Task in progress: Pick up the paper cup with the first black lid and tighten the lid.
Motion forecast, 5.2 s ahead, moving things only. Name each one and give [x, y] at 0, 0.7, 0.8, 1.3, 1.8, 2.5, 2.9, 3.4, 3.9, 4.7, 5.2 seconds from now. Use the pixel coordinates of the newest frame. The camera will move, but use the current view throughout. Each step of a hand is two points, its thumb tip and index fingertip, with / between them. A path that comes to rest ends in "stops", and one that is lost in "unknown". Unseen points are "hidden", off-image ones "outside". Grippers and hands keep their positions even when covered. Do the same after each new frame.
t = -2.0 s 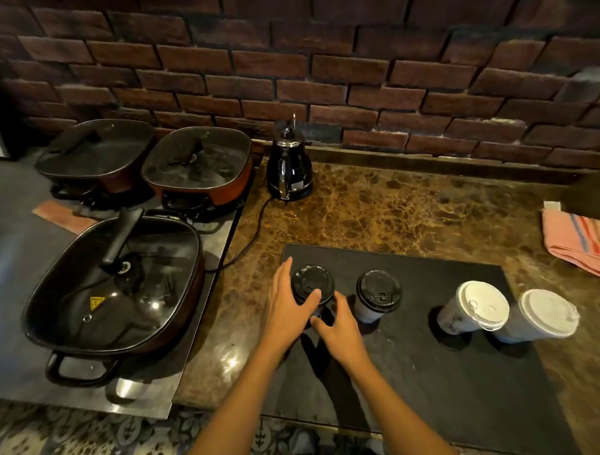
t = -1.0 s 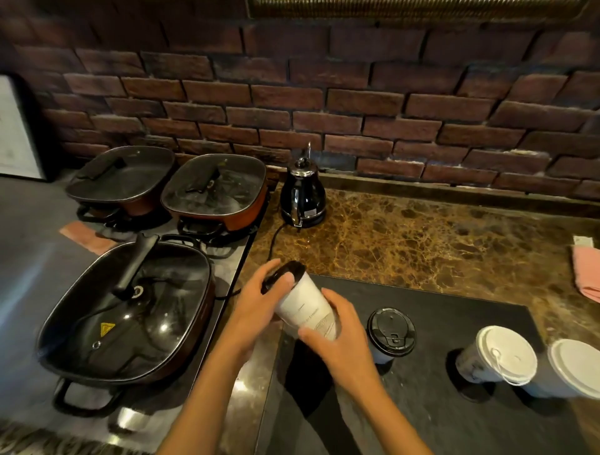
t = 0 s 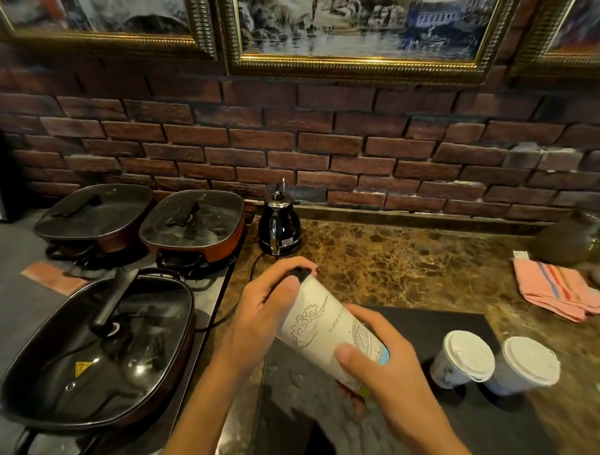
paper cup with black lid: [328, 328] [325, 323] [324, 325] [328, 320] [329, 309] [338, 306] [344, 308] [347, 301] [342, 305] [358, 303] [371, 313]
left hand: [295, 276]/[314, 267] [298, 259]/[320, 260] [299, 260]/[321, 260] [303, 245]/[328, 249] [300, 242]/[321, 241] [302, 242]/[325, 240] [304, 251]/[321, 244] [294, 276]/[319, 268] [284, 279]/[311, 274] [299, 289]/[314, 265] [305, 302]/[323, 272]
right hand: [337, 364]/[336, 304] [319, 376]/[340, 282] [314, 374]/[337, 287] [319, 368]/[341, 280] [323, 354]/[336, 282] [340, 330]/[345, 285] [368, 306]/[354, 285] [400, 251]/[377, 251] [390, 248]/[367, 249] [412, 253]/[393, 260] [426, 265]/[418, 274]

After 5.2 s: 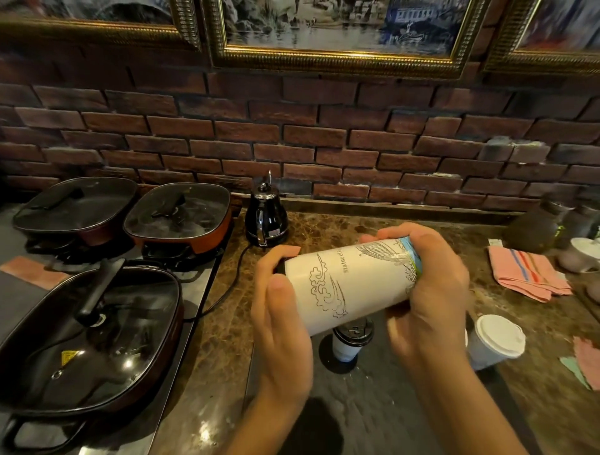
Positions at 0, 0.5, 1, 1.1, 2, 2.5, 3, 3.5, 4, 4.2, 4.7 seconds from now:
paper cup with black lid: [348, 281] [351, 293] [346, 296] [345, 289] [348, 291] [337, 287] [337, 291] [337, 298] [339, 300] [338, 302] [312, 287]
left hand: [287, 272]/[304, 246] [295, 268]/[316, 260] [304, 268]/[324, 265] [288, 273]/[307, 255] [285, 267]/[313, 253] [292, 270]/[303, 245] [281, 272]/[301, 254] [289, 270]/[307, 257] [285, 268]/[309, 259] [298, 282]/[317, 249] [285, 278]/[314, 275]
right hand: [398, 239]/[389, 244] [409, 242]/[393, 239] [396, 239]/[374, 242] [399, 234]/[381, 240] [405, 234]/[388, 238] [388, 243]/[374, 247] [388, 242]/[370, 251] [387, 258]/[369, 263] [382, 264]/[366, 265] [371, 279]/[364, 277] [358, 262]/[339, 257]

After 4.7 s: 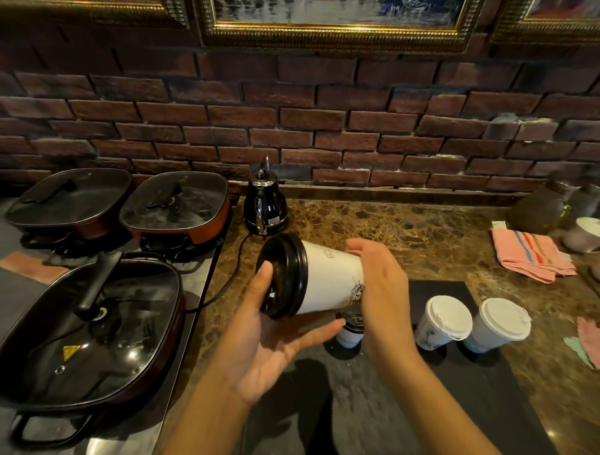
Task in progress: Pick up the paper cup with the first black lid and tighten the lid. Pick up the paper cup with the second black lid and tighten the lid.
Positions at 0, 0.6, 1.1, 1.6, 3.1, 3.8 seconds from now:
paper cup with black lid: [315, 278] [278, 273] [287, 317] [287, 315] [333, 305] [333, 305]
paper cup with black lid: [352, 329] [352, 329] [352, 329] [352, 329] [375, 289] [426, 273]
left hand: [286, 269]/[317, 264] [253, 270]/[277, 266] [273, 310]/[281, 309] [270, 304]/[279, 307] [372, 262]/[364, 256] [379, 244]/[388, 251]
right hand: [362, 249]/[342, 245] [295, 266]/[282, 255] [301, 311]/[293, 311] [302, 308]/[310, 301] [378, 314]/[382, 277] [448, 258]/[430, 236]

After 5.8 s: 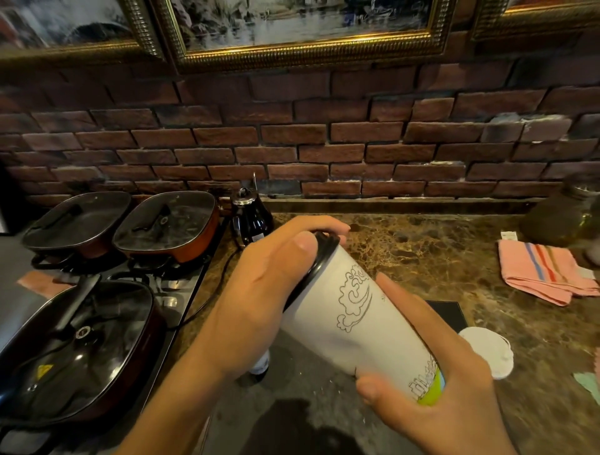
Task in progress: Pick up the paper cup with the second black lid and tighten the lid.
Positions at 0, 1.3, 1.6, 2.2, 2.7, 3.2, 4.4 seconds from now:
paper cup with black lid: [361, 319] [349, 297] [350, 295] [341, 308] [350, 300] [345, 295] [330, 300]
left hand: [323, 231]/[352, 228] [310, 233]/[335, 236] [311, 232]/[335, 237] [314, 234]/[336, 236] [321, 263]/[332, 256] [308, 268]/[333, 273] [298, 293]/[317, 282]
right hand: [355, 389]/[377, 272] [341, 335]/[360, 267] [344, 330]/[361, 267] [329, 357]/[350, 278] [369, 306]/[374, 250] [357, 257]/[351, 243] [375, 277]/[357, 271]

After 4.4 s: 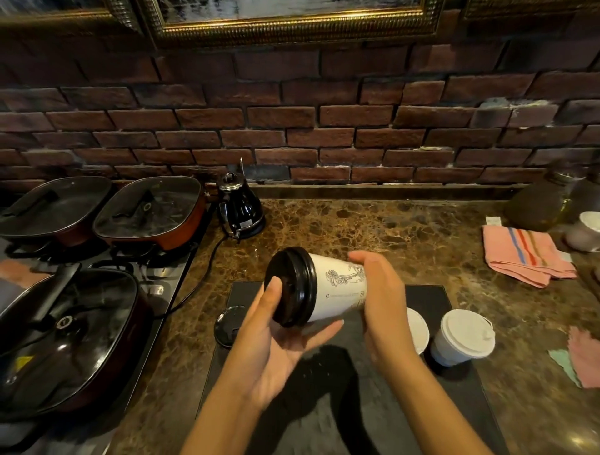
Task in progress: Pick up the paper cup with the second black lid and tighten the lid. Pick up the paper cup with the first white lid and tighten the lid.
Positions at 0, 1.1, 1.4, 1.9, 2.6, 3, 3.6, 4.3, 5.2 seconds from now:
paper cup with black lid: [319, 286] [296, 339] [295, 338] [297, 336] [315, 337] stops
paper cup with white lid: [416, 333] [416, 333] [416, 333] [416, 333] [416, 333] [420, 332] [417, 332] [476, 346] [510, 350]
left hand: [286, 279]/[306, 268] [290, 337]/[292, 333] [288, 338]/[290, 333] [286, 336]/[288, 329] [380, 375]/[366, 345] [433, 343]/[420, 300] [430, 336]/[412, 303] [400, 290]/[421, 290] [420, 290]/[435, 283]
right hand: [364, 262]/[346, 256] [315, 329]/[302, 330] [316, 327]/[303, 330] [317, 323]/[306, 326] [390, 398]/[394, 380] [395, 367]/[417, 331] [397, 364]/[406, 325] [456, 378]/[454, 315] [492, 368]/[458, 312]

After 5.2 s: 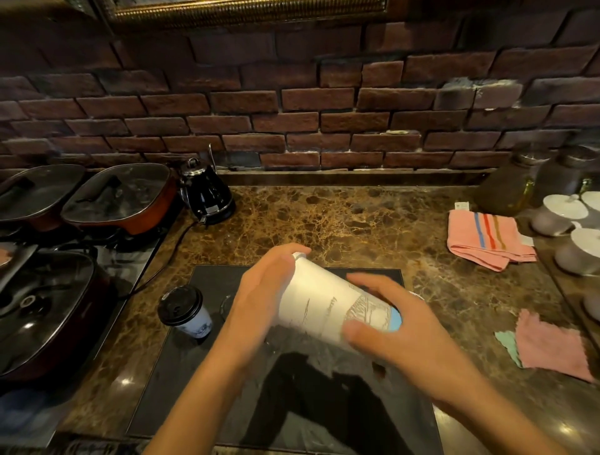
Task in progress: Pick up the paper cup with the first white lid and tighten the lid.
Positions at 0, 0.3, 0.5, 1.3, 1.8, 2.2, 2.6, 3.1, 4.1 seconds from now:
paper cup with white lid: [336, 307] [341, 304] [347, 303] [348, 295] [350, 299] [361, 306] [348, 300] [340, 305] [348, 280]
left hand: [292, 257]/[315, 252] [299, 254]/[320, 249] [298, 260]/[318, 247] [318, 275]/[356, 278] [318, 272]/[357, 283] [329, 275]/[367, 293] [310, 262]/[329, 272] [304, 259]/[324, 254] [305, 241]/[325, 228]
right hand: [343, 328]/[340, 281] [350, 338]/[343, 274] [370, 293]/[357, 266] [378, 238]/[364, 232] [394, 242]/[369, 246] [403, 257]/[378, 255] [360, 302]/[360, 269] [340, 335]/[349, 271] [377, 292]/[362, 266]

